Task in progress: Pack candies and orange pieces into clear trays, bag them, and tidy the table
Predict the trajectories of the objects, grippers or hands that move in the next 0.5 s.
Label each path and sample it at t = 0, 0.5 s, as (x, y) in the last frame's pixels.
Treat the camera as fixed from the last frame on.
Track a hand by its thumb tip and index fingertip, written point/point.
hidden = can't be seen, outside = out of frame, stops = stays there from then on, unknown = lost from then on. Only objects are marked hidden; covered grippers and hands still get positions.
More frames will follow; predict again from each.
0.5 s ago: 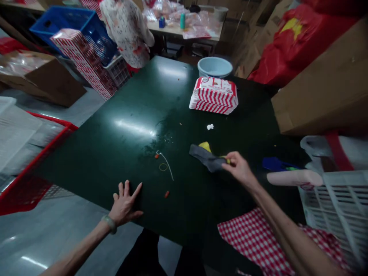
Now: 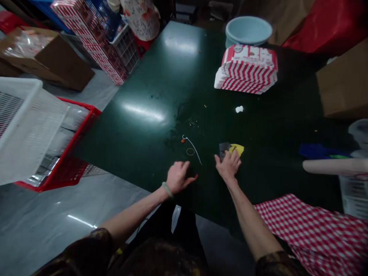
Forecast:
gray and yellow cloth: (231, 150) (251, 148)
left hand: (193, 176)/(189, 162) (183, 141)/(181, 137)
right hand: (217, 154)/(225, 150) (244, 154)/(247, 145)

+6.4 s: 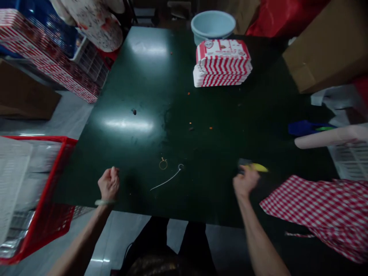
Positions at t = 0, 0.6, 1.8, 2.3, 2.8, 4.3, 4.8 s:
gray and yellow cloth: (251, 166) (232, 123) hidden (132, 145) (128, 116) (86, 143) (150, 211)
left hand: (117, 166)/(121, 170) (118, 175)/(120, 173) (138, 159)/(139, 164) (125, 162)/(136, 167) (114, 157)/(113, 159) (133, 219)/(146, 220) (156, 209)/(168, 209)
right hand: (238, 173)/(236, 165) (227, 131)/(229, 121) unknown

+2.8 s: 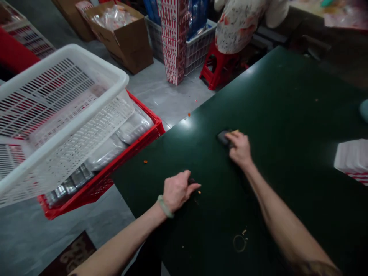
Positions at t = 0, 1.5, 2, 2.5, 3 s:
gray and yellow cloth: (226, 138) (177, 141) outside (258, 199) (199, 232)
left hand: (195, 182)/(188, 178) outside (190, 275)/outside outside outside
right hand: (238, 147)/(230, 136) (180, 149)/(174, 140) outside (267, 209)/(254, 203) (222, 243)/(204, 241)

